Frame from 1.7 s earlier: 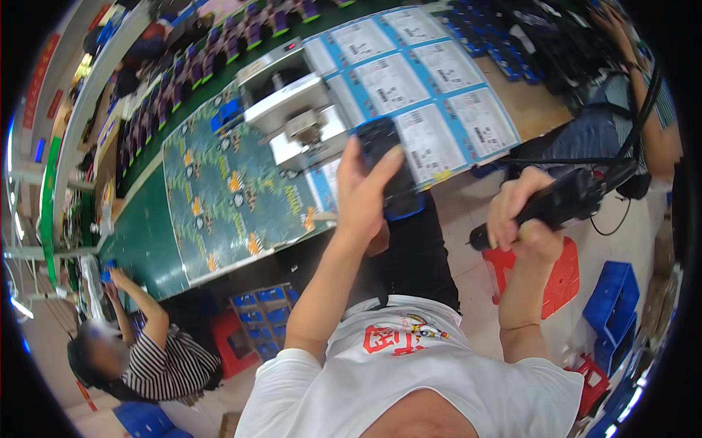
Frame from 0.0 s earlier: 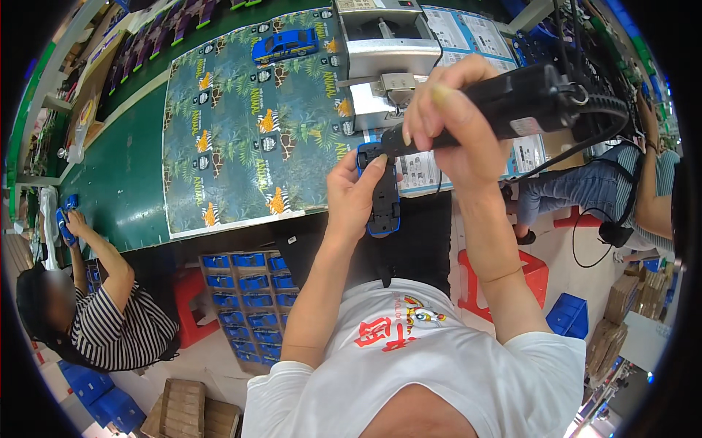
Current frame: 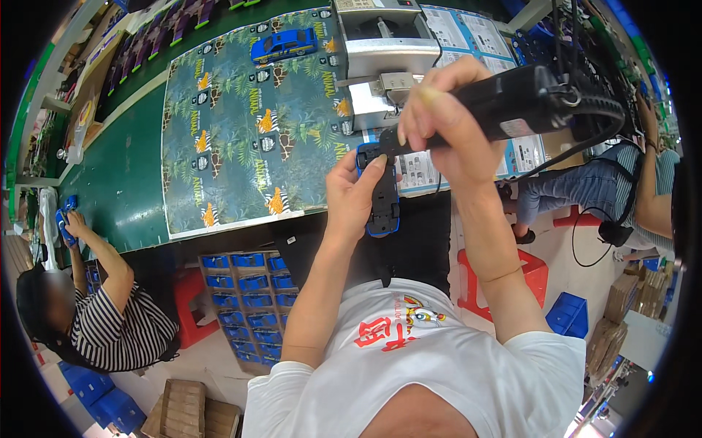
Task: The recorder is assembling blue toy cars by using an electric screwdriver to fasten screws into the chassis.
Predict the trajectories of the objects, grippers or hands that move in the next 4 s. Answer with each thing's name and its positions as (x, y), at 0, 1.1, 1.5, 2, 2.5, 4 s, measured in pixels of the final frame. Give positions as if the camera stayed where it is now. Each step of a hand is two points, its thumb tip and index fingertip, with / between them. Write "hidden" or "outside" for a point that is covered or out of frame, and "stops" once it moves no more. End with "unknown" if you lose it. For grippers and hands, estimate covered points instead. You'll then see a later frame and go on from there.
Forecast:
black electric screwdriver: (483, 112) (478, 79) (529, 54) (454, 33) (473, 143) (525, 168)
blue toy car: (380, 191) (339, 174) (342, 167) (344, 163) (340, 163) (314, 155)
left hand: (384, 161)/(387, 154) (302, 144)/(331, 136) (343, 168)/(333, 136) (348, 167)/(336, 141) (352, 160)/(341, 136) (292, 128)/(308, 120)
right hand: (426, 103)/(434, 102) (421, 82)/(447, 67) (476, 29)/(480, 34) (383, 36)/(402, 52) (416, 148)/(420, 146) (491, 179)/(495, 153)

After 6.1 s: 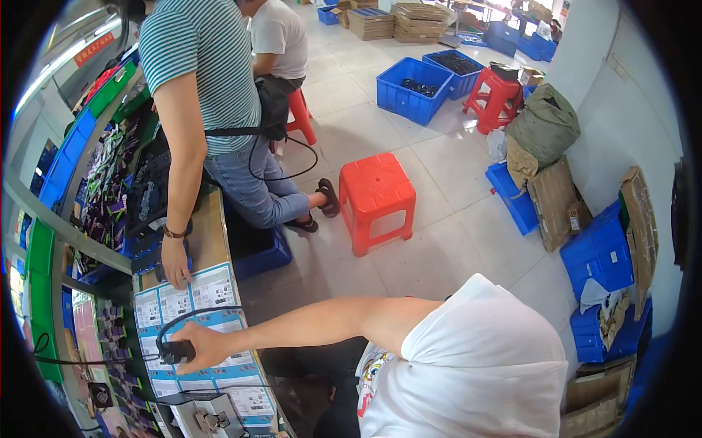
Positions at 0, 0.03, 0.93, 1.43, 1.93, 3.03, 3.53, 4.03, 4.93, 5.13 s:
black electric screwdriver: (175, 351) (175, 359) (179, 342) (174, 437) outside outside outside outside outside outside
blue toy car: hidden hidden (291, 419) (294, 414) (292, 409) (296, 406) (283, 435) (279, 427) (274, 422) (274, 424)
left hand: outside/(104, 418) outside/(110, 423) outside/(258, 430) outside/(258, 433) (260, 437)/(257, 430) (259, 434)/(257, 429) outside outside outside outside
right hand: (183, 378)/(182, 363) (185, 381)/(182, 365) (179, 368)/(184, 361) outside outside outside outside outside outside outside

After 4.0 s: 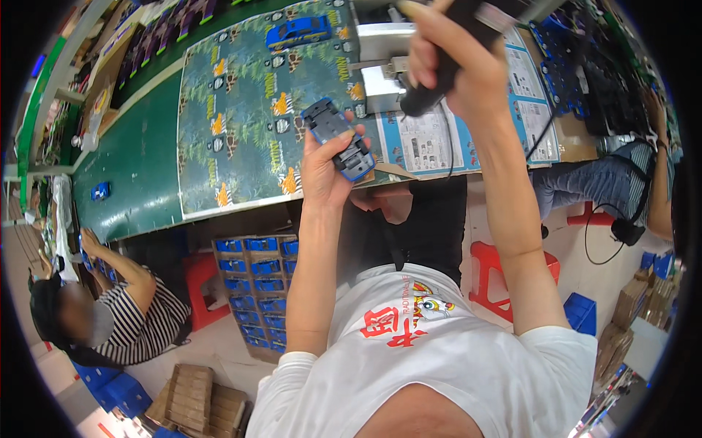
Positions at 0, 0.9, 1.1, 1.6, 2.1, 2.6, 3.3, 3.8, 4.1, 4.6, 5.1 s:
black electric screwdriver: (461, 46) (437, 106) (433, 107) (499, 129) (518, 117) (516, 118) (594, 214) (600, 204) (574, 155) (474, 116) (470, 120)
blue toy car: (338, 140) (352, 137) (349, 136) (349, 140) (321, 122) (168, 154) (76, 209) stops
blue toy car: hidden hidden hidden hidden hidden hidden (558, 89) (551, 104) (399, 124) (368, 123) (375, 114)
left hand: (349, 138)/(334, 113) (350, 128)/(345, 110) (350, 128)/(349, 112) (330, 123)/(350, 119) (295, 110)/(308, 93) (205, 180)/(162, 143) (549, 80)/(528, 63) (557, 97)/(546, 82) (383, 91)/(396, 90) (376, 97)/(372, 86) (382, 94)/(375, 77)
right hand: (413, 9)/(427, 32) (360, 135)/(387, 127) (354, 143)/(382, 131) (465, 151)/(457, 121) (492, 104)/(495, 103) (507, 102)/(507, 103) (567, 219)/(574, 206) (589, 209)/(582, 192) (576, 138)/(572, 140) (445, 93)/(443, 85) (416, 109)/(417, 87)

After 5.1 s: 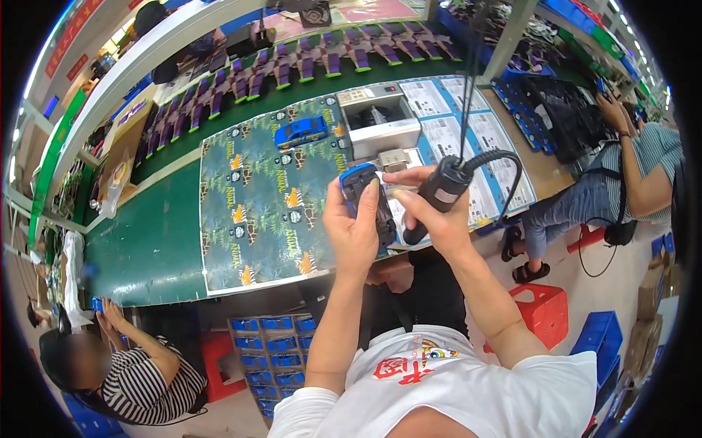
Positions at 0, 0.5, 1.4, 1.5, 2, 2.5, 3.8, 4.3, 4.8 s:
black electric screwdriver: (439, 195) (414, 188) (426, 193) (455, 177) (445, 136) (444, 158) (443, 186) (445, 138) (423, 174)
blue toy car: (369, 204) (377, 192) (378, 229) (371, 231) (365, 233) (371, 237) (372, 238) (335, 222) (332, 219)
left hand: (372, 187)/(366, 174) (393, 192)/(370, 175) (378, 208)/(376, 196) (371, 207)/(371, 199) (361, 212)/(364, 208) (373, 217)/(373, 210) (375, 219)/(371, 208) (340, 219)/(327, 199) (343, 214)/(321, 194)
right hand: (397, 196)/(397, 178) (371, 212)/(391, 166) (402, 217)/(390, 185) (418, 194)/(412, 166) (392, 136)/(404, 135) (414, 150)/(418, 153) (384, 193)/(400, 189) (391, 140)/(405, 143) (392, 166)/(391, 174)

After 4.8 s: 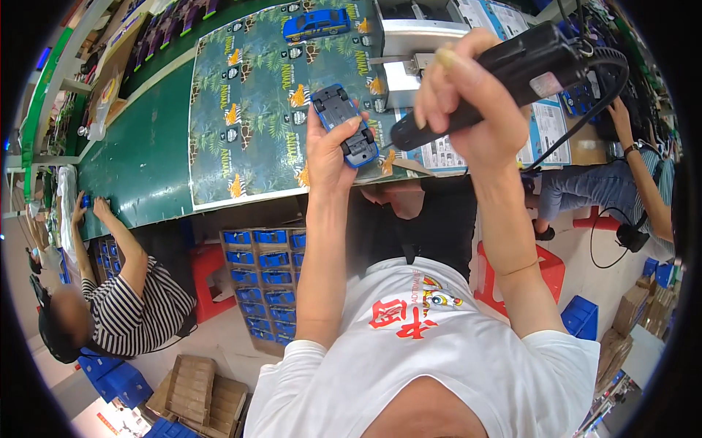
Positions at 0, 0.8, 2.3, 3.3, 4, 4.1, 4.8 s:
black electric screwdriver: (494, 85) (449, 120) (501, 89) stops
blue toy car: (344, 126) (350, 125) (366, 124) (328, 128) (278, 121) (214, 130) (109, 173)
left hand: (359, 122)/(334, 96) (367, 119)/(348, 98) (389, 126)/(328, 71) (344, 119)/(292, 77) (296, 155)/(291, 97) (230, 158)/(202, 114) (235, 156)/(215, 135)
right hand: (452, 61)/(444, 74) (373, 144)/(399, 134) (403, 168)/(393, 178) (395, 177)/(388, 174) (446, 145)/(445, 149) (467, 141)/(466, 147) (584, 130)/(574, 131)

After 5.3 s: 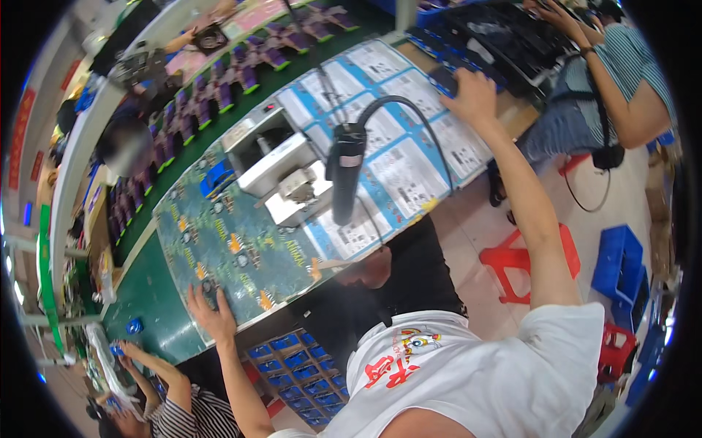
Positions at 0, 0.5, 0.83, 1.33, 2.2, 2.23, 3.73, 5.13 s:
black electric screwdriver: (347, 170) (347, 170) (347, 170) (347, 170) (347, 170) (347, 170) (347, 170) (320, 168)
blue toy car: (448, 83) (475, 213) (353, 246) (336, 270) (317, 262) (312, 262) (337, 281) (329, 269)
left hand: (220, 291)/(203, 284) (417, 265)/(412, 241) (349, 238)/(342, 227) (328, 259)/(332, 253) (301, 253)/(308, 245) (294, 253)/(305, 246) (338, 268)/(330, 256) (303, 242)/(328, 246)
right hand: (453, 99)/(462, 82) (480, 228)/(491, 198) (365, 271)/(355, 240) (348, 270)/(347, 255) (343, 286)/(333, 242) (340, 293)/(327, 247) (314, 268)/(313, 254) (282, 151)/(307, 142)

